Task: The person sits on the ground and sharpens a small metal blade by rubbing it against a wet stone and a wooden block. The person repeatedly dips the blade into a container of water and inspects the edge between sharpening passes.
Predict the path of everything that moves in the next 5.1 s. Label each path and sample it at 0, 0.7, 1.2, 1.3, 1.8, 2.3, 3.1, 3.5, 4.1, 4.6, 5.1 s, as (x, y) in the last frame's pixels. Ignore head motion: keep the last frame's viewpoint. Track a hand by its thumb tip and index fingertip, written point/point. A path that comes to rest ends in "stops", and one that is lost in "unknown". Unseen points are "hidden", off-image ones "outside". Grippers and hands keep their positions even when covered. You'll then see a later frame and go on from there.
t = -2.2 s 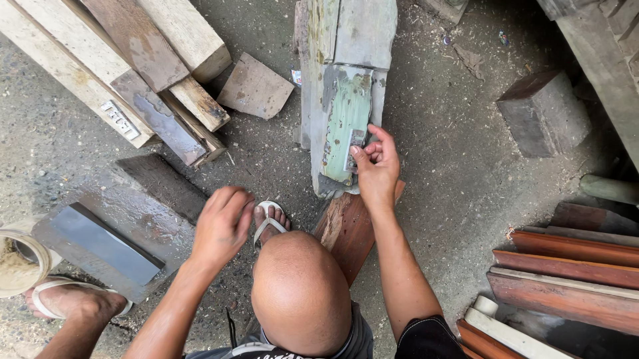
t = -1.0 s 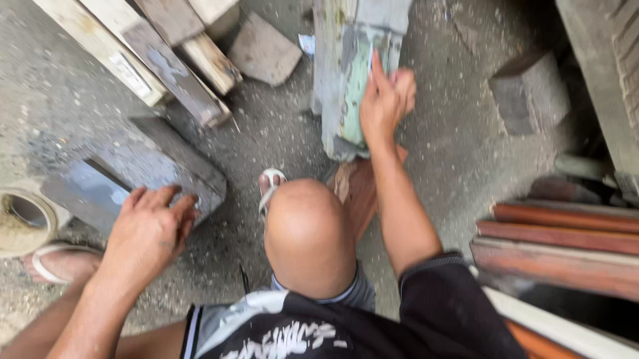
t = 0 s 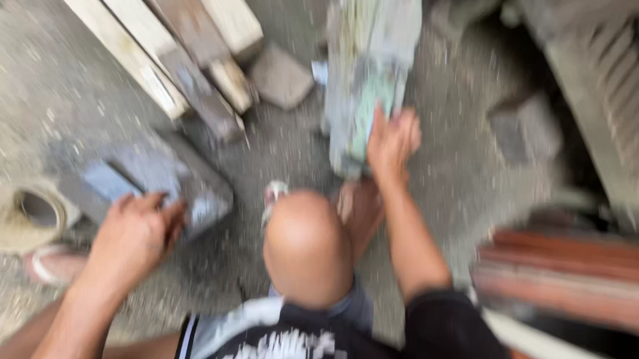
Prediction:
small slotted metal planer blade: (365, 137) (362, 126) (369, 129) (370, 130) (379, 133) (385, 145) (367, 141) (365, 147) (373, 109) (365, 152) (367, 146)
left hand: (180, 231)/(180, 213) (176, 227)/(162, 234) (295, 226)/(283, 215) (319, 222)/(312, 209) (363, 157)/(363, 151) (384, 131)/(387, 122) (360, 130)/(371, 123) (365, 133)/(375, 134) (368, 105)/(372, 103) (366, 135)/(365, 138) (368, 132)/(362, 131)
right hand: (374, 120)/(381, 120) (362, 125)/(363, 109) (359, 158)/(358, 119) (366, 160)/(364, 124) (395, 128)/(391, 121) (395, 125)/(383, 131) (365, 155)/(373, 144) (362, 160)/(372, 146) (370, 133)/(375, 122) (364, 153)/(370, 140) (368, 154)/(372, 143)

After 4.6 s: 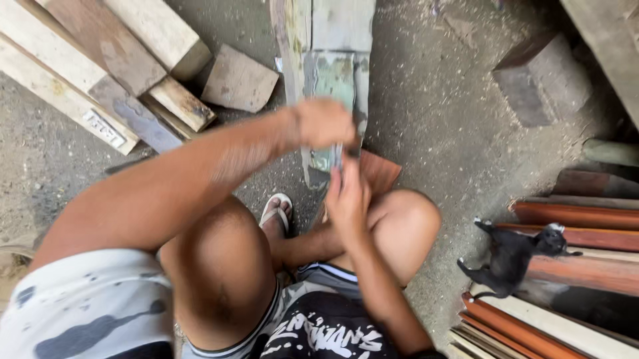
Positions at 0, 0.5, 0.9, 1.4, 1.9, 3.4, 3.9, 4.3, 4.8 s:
small slotted metal planer blade: (338, 155) (340, 148) (343, 124) (341, 135) (341, 130) hidden hidden (332, 169) (334, 155)
left hand: (338, 135)/(339, 138) (341, 130)/(335, 129) (346, 126)/(350, 126) (342, 119)/(340, 118) (344, 114)/(351, 114) (322, 120)/(335, 124) (322, 133)/(341, 140) (323, 142)/(337, 148) (317, 136)/(332, 140)
right hand: (336, 157)/(340, 142) (340, 159)/(343, 146) (342, 154)/(345, 143) (339, 150)/(342, 135) (338, 142)/(343, 126) (329, 146)/(333, 132) (333, 170)/(337, 150) (333, 176)/(343, 159) (330, 148)/(337, 134)

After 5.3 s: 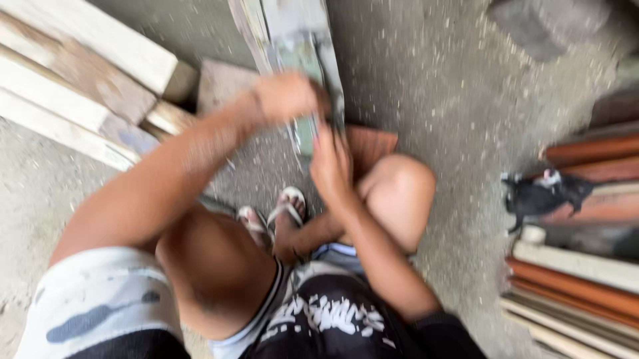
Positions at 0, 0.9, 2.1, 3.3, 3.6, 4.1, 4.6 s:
small slotted metal planer blade: (316, 124) hidden hidden (324, 150) (320, 134) (320, 111) (288, 86)
left hand: (308, 106)/(314, 104) (290, 103)/(319, 106) (273, 98)/(296, 97) (315, 126)/(323, 126) (318, 118)/(320, 120) (314, 99)/(314, 98) (254, 78)/(276, 51)
right hand: (316, 134)/(315, 123) (315, 140)/(315, 122) (315, 131)/(314, 106) (322, 147)/(322, 132) (322, 137)/(321, 125) (319, 119)/(318, 103) (311, 103)/(286, 92)

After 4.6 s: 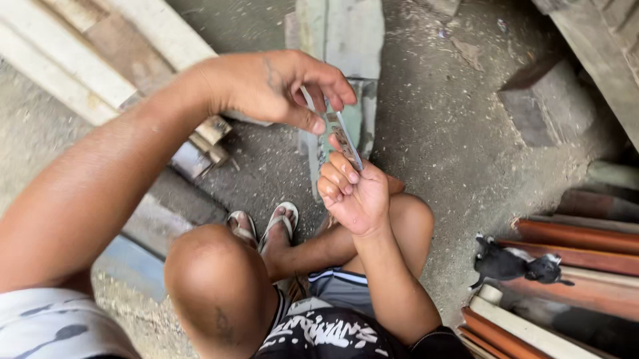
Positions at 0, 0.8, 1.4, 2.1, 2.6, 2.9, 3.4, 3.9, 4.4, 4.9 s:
small slotted metal planer blade: (342, 138) (147, 350) outside outside outside (104, 347) (115, 316) (118, 327) (173, 301) (258, 269)
left hand: (320, 128)/(346, 108) outside/(121, 357) outside outside outside/(68, 358) (110, 340)/(77, 325) (118, 316)/(70, 301) (126, 325)/(56, 316) (212, 302)/(131, 285) (297, 274)/(246, 242)
right hand: (353, 154)/(335, 139) (175, 348)/(159, 335) outside outside outside (138, 344)/(138, 333) (153, 314)/(141, 310) (158, 317)/(146, 308) (207, 298)/(196, 281) (282, 271)/(279, 256)

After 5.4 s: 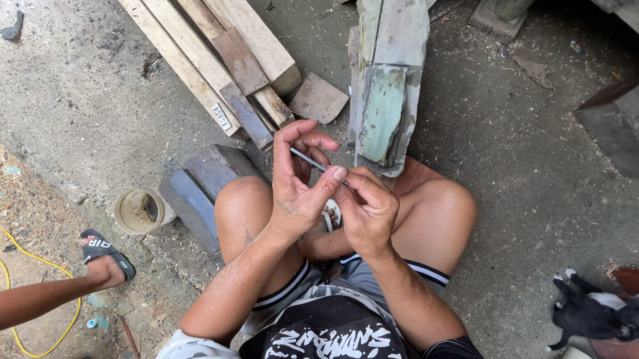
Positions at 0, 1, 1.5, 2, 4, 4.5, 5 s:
small slotted metal planer blade: (318, 166) (370, 162) (368, 170) (359, 171) (338, 155) (308, 118) (288, 123)
left hand: (346, 172)/(312, 123) (364, 168)/(369, 145) (353, 165)/(362, 157) (341, 167)/(350, 159) (339, 130)/(338, 126) (317, 94)/(317, 101) (292, 94)/(294, 98)
right hand: (332, 183)/(332, 171) (384, 184)/(382, 176) (392, 199)/(394, 190) (380, 207)/(382, 197) (344, 185)/(350, 177) (534, 246)/(502, 239) (490, 246)/(445, 224)

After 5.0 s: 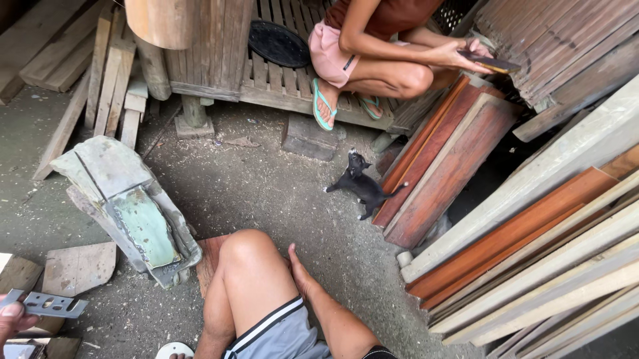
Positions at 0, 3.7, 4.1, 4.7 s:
small slotted metal planer blade: (45, 304) (46, 293) stops
left hand: (28, 274)/(35, 279) (18, 291)/(20, 292) (20, 294)/(20, 293) (19, 300)/(12, 300)
right hand: (289, 241)/(264, 257) (289, 243)/(263, 259) (282, 246)/(259, 258) (349, 191)/(340, 194)

